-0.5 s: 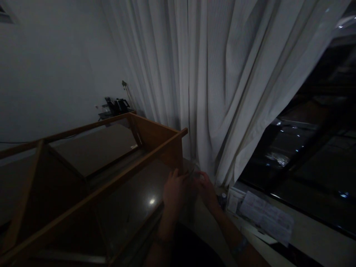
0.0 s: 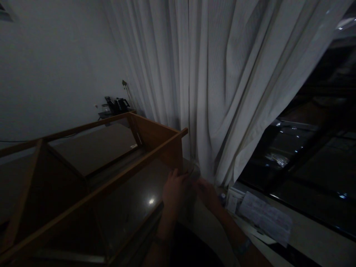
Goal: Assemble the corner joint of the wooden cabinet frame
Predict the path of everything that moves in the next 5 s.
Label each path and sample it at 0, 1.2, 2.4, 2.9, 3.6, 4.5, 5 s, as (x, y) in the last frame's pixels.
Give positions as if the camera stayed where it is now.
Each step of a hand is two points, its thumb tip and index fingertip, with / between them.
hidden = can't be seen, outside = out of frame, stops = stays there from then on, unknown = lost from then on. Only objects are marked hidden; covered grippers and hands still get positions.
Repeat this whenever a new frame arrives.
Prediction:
small metal hex key: (195, 182) (194, 174) (191, 181) (191, 179) (190, 178) (190, 180) (192, 182)
right hand: (193, 182)/(194, 189) (192, 177)/(191, 174) (193, 192)/(188, 184) (191, 189)/(185, 182) (189, 188)/(186, 181) (187, 189)/(187, 181) (193, 186)/(190, 185)

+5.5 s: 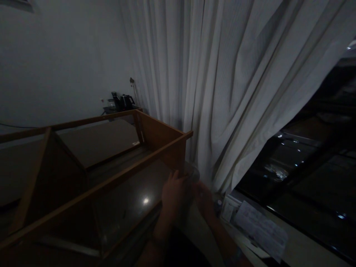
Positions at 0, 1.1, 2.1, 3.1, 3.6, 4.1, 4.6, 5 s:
right hand: (193, 183)/(192, 189) (193, 184)/(194, 180) (190, 185)/(188, 195) (191, 184)/(187, 192) (190, 190)/(190, 186) (192, 183)/(190, 186) (193, 184)/(192, 182) (193, 183)/(192, 189)

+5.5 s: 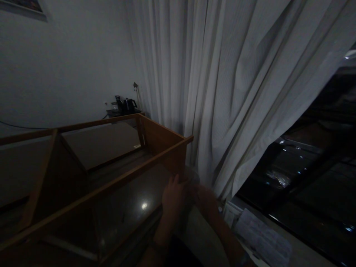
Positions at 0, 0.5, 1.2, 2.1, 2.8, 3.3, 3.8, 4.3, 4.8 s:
right hand: (192, 191)/(190, 189) (191, 196)/(187, 194) (193, 187)/(190, 192) (193, 190)/(191, 194) (191, 195)/(191, 189) (192, 189)/(189, 192) (192, 189)/(190, 185) (193, 191)/(192, 189) (191, 190)/(189, 201)

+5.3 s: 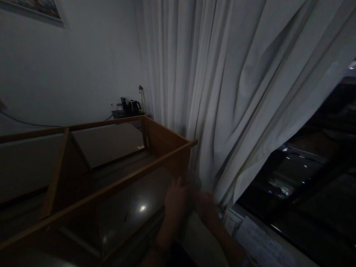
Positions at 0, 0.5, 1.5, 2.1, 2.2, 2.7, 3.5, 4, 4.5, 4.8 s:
right hand: (194, 193)/(191, 201) (195, 193)/(192, 199) (196, 191)/(192, 194) (193, 194)/(189, 201) (194, 194)/(188, 201) (192, 198)/(193, 197) (196, 189)/(189, 194) (194, 195)/(194, 195) (192, 192)/(187, 200) (193, 193)/(188, 197)

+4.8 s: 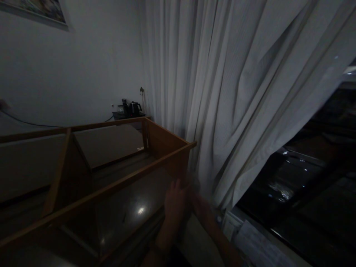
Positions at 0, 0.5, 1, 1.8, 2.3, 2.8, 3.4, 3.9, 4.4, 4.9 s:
small metal hex key: (192, 194) (192, 196) (192, 196) (194, 195) (192, 192) (190, 189) (195, 194) (192, 197) (190, 177) (189, 181)
right hand: (192, 194)/(187, 198) (191, 195)/(188, 206) (192, 196)/(189, 201) (190, 197)/(191, 199) (193, 194)/(190, 197) (195, 192)/(187, 201) (194, 196)/(195, 197) (192, 196)/(187, 205) (196, 178)/(190, 174) (190, 180)/(183, 179)

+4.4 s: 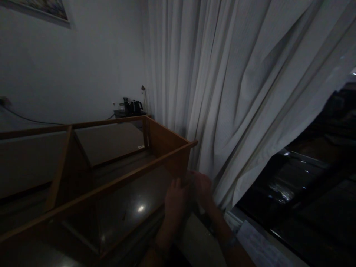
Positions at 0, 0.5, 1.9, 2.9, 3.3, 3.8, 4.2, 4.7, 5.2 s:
small metal hex key: (191, 177) (190, 181) (191, 194) (192, 190) (195, 194) (194, 194) (195, 196) (195, 195) (192, 194)
right hand: (197, 178)/(190, 174) (190, 179)/(184, 178) (190, 199)/(187, 197) (195, 193)/(190, 194) (193, 196)/(193, 198) (193, 195)/(190, 197) (193, 196)/(192, 200) (191, 197)/(190, 194) (190, 197)/(189, 196)

